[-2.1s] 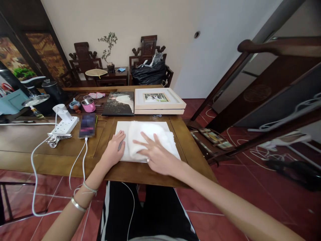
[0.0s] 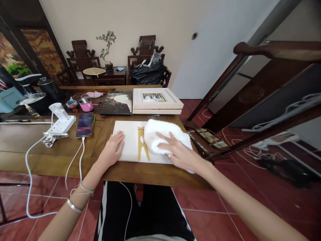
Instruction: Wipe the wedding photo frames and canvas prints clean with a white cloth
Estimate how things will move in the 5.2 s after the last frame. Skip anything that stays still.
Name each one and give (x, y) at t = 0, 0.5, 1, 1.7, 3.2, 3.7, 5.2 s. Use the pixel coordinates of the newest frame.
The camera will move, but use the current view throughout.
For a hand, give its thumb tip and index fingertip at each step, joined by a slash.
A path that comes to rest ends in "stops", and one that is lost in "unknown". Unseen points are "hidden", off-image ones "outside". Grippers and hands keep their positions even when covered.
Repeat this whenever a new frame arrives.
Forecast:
white cloth: (166, 139) (163, 133) (169, 151) (152, 137) (147, 125) (144, 149) (154, 124)
left hand: (124, 142)/(128, 137) (124, 143)/(126, 136) (124, 143)/(127, 137) (124, 143)/(126, 136) (120, 141)/(122, 133) (121, 140)/(124, 132) (124, 141)/(126, 132)
right hand: (172, 154)/(156, 150) (169, 146)/(155, 145) (176, 175)/(157, 172) (149, 155)/(134, 149) (140, 135)/(130, 131) (158, 168)/(143, 172) (150, 129)/(141, 128)

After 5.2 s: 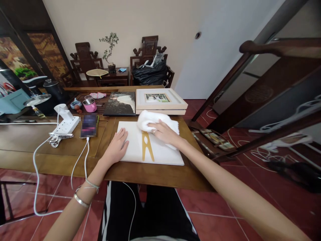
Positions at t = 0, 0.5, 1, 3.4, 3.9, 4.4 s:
white cloth: (157, 125) (174, 161) (147, 129) (181, 147) (183, 151) (183, 151)
white wedding portrait print: (147, 142) (147, 142) (147, 142) (120, 122) (112, 92) (120, 84)
left hand: (128, 142)/(129, 133) (128, 142)/(129, 134) (122, 138)/(123, 129) (106, 134)/(105, 126) (117, 97)/(116, 93) (121, 112)/(118, 114)
right hand: (154, 130)/(145, 128) (185, 187)/(175, 189) (141, 143)/(131, 139) (178, 163)/(177, 160) (130, 105)/(117, 95) (138, 94)/(127, 84)

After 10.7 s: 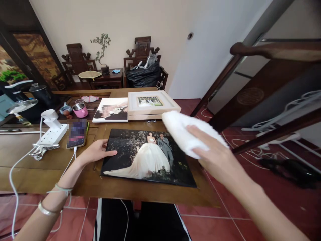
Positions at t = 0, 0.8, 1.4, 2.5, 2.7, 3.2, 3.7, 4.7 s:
white cloth: (192, 134) (170, 136) (182, 169) (173, 148) (167, 131) (179, 176) (165, 131) (162, 130)
dark wedding photo print: (146, 156) (148, 168) stops
right hand: (197, 147)/(188, 151) (180, 151)/(160, 143) (204, 193)/(181, 193) (189, 168)/(164, 161) (176, 143)/(157, 135) (185, 198)/(177, 207) (174, 143)/(154, 136) (170, 142)/(151, 136)

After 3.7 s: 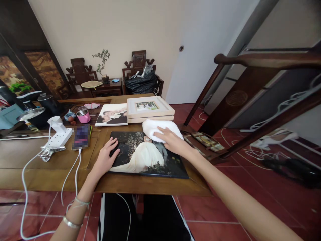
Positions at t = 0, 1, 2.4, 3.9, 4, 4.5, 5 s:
white cloth: (161, 131) (158, 131) (168, 167) (148, 136) (150, 146) (144, 140) (148, 160)
right hand: (170, 142)/(152, 136) (166, 141)/(149, 137) (179, 185)/(167, 193) (153, 146)/(136, 145) (158, 161)/(139, 159) (150, 152)/(132, 151) (155, 180)/(135, 181)

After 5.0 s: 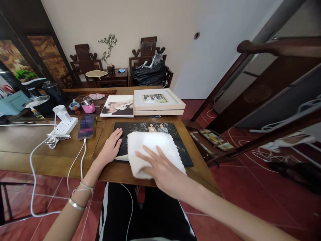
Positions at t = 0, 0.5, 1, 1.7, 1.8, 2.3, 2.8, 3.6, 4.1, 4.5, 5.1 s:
white cloth: (153, 153) (151, 127) (164, 156) (135, 149) (140, 157) (140, 126) (153, 123) (173, 141) (171, 143) (168, 127) (170, 141)
left hand: (122, 139)/(125, 131) (122, 139)/(125, 131) (121, 139)/(125, 132) (114, 134)/(118, 126) (117, 135)/(120, 127) (125, 141)/(127, 134) (125, 141)/(127, 133) (124, 140)/(125, 132) stops
right hand: (160, 173)/(139, 173) (151, 138)/(136, 133) (178, 179)/(159, 181) (134, 166)/(120, 168) (144, 177)/(129, 182) (142, 135)/(128, 131) (158, 132)/(145, 131) (182, 154)/(163, 151) (188, 163)/(170, 164) (179, 141)/(164, 139) (182, 158)/(164, 158)

